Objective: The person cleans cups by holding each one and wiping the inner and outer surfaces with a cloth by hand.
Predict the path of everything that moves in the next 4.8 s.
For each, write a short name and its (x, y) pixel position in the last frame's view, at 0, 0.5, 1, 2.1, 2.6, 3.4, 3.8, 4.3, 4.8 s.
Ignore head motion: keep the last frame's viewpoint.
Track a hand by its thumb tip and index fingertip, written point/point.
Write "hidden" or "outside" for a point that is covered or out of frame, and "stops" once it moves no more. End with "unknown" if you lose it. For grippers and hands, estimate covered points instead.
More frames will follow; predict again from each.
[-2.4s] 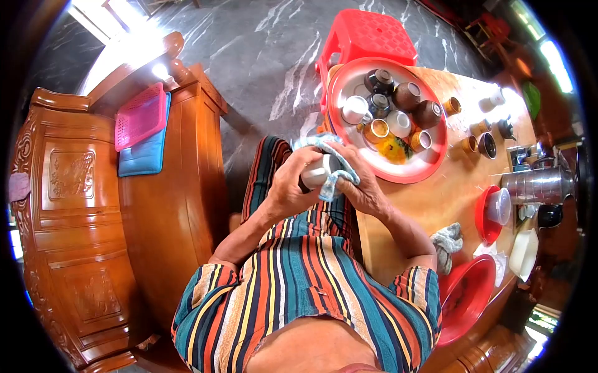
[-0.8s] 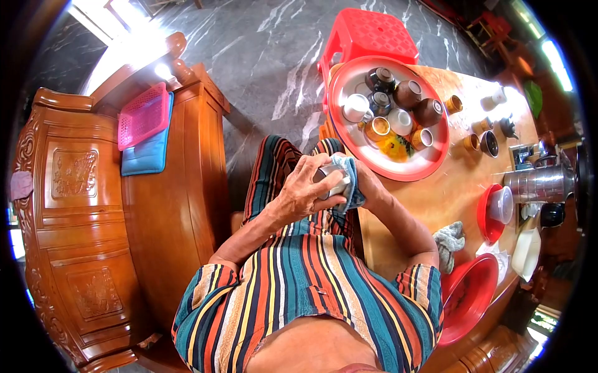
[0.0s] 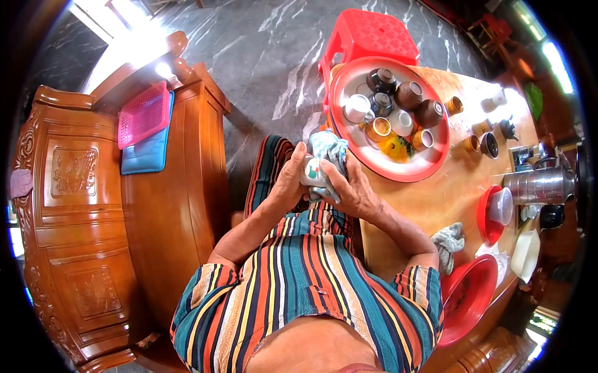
small white mug with colorful print: (315, 172) (329, 178) (319, 155) (334, 174) (328, 174) (333, 167) (329, 165) (332, 166) (345, 165)
blue and white cloth: (329, 159) (348, 166) (337, 166) (357, 162) (345, 169) (349, 162) (372, 140) (351, 156) (364, 148)
left hand: (300, 147)/(320, 163) (340, 186)/(335, 164) (329, 172)/(312, 142) (334, 193)/(321, 149) (325, 186)/(325, 149) (332, 190)/(333, 156) (326, 180)/(319, 152) (334, 180)/(331, 151) (351, 191)/(340, 157)
right hand: (322, 192)/(325, 162) (351, 150)/(343, 152) (340, 165)/(337, 146) (358, 155)/(350, 141) (339, 174)/(341, 152) (343, 167)/(346, 147) (382, 145)/(380, 129) (346, 159)/(338, 144) (355, 145)/(356, 135)

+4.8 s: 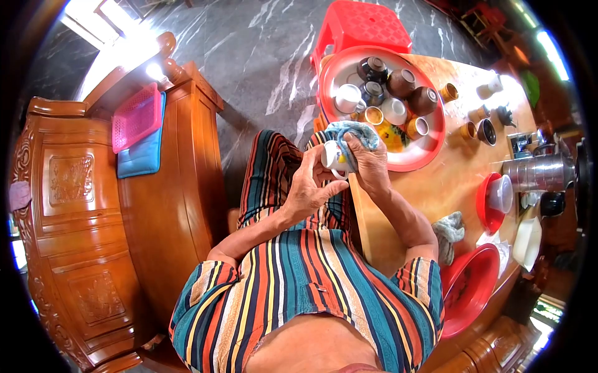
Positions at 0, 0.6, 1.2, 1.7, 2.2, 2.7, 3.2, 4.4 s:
small white mug with colorful print: (336, 157) (327, 154) (333, 161) (322, 165) (333, 155) (319, 158) (325, 160) (315, 159)
blue and white cloth: (355, 138) (347, 146) (353, 141) (341, 152) (357, 141) (331, 145) (356, 134) (322, 142)
left hand: (344, 183)/(331, 149) (335, 183)/(321, 144) (343, 180)/(330, 144) (331, 177)/(325, 145) (337, 174)/(333, 154) (312, 151)/(327, 143) (318, 166)/(328, 146) (308, 149)/(327, 143)
right hand: (346, 136)/(347, 126) (333, 156)/(336, 133) (343, 141)/(343, 129) (328, 165)/(330, 141) (349, 138)/(351, 130) (324, 167)/(335, 136) (366, 127)/(351, 121) (325, 171)/(325, 138)

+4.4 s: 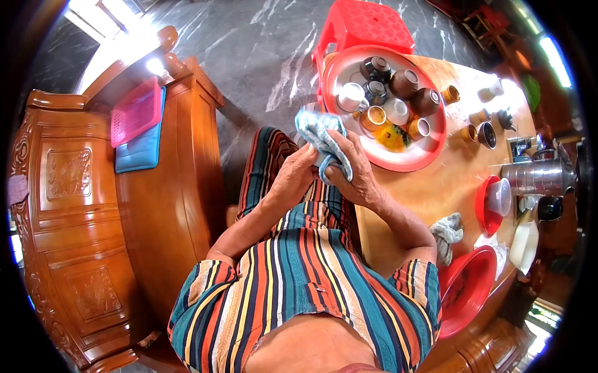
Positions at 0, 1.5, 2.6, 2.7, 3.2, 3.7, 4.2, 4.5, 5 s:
small white mug with colorful print: (318, 157) (332, 167) (321, 170) (319, 171) (336, 179) (315, 152) (322, 169) (326, 169) (329, 167)
blue and white cloth: (325, 140) (344, 148) (335, 153) (334, 153) (339, 155) (357, 134) (334, 152) (340, 158) (330, 202)
left hand: (311, 146)/(330, 141) (328, 161)/(336, 155) (308, 151)/(331, 154) (309, 155)/(333, 158) (319, 164)/(338, 162) (297, 140)/(323, 139) (308, 156)/(322, 158) (329, 173)/(317, 153) (321, 183)/(328, 154)
right hand: (328, 169)/(329, 136) (341, 148)/(336, 143) (346, 173)/(327, 142) (343, 173)/(324, 146) (343, 160)/(330, 150) (364, 133)/(349, 119) (336, 161)/(338, 143) (333, 164)/(335, 153) (319, 169)/(311, 164)

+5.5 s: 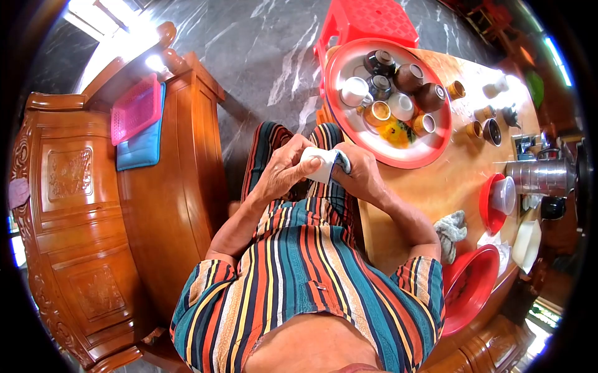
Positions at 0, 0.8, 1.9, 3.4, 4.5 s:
blue and white cloth: (342, 161) (345, 192) (329, 140) (320, 140) (349, 153)
left hand: (318, 161)/(314, 152) (332, 181)/(324, 149) (321, 167)/(317, 162) (319, 160)/(322, 162) (325, 187)/(328, 146)
right hand: (328, 169)/(334, 159) (326, 169)/(320, 165) (333, 166)/(335, 147) (334, 164)/(328, 148) (331, 169)/(329, 158)

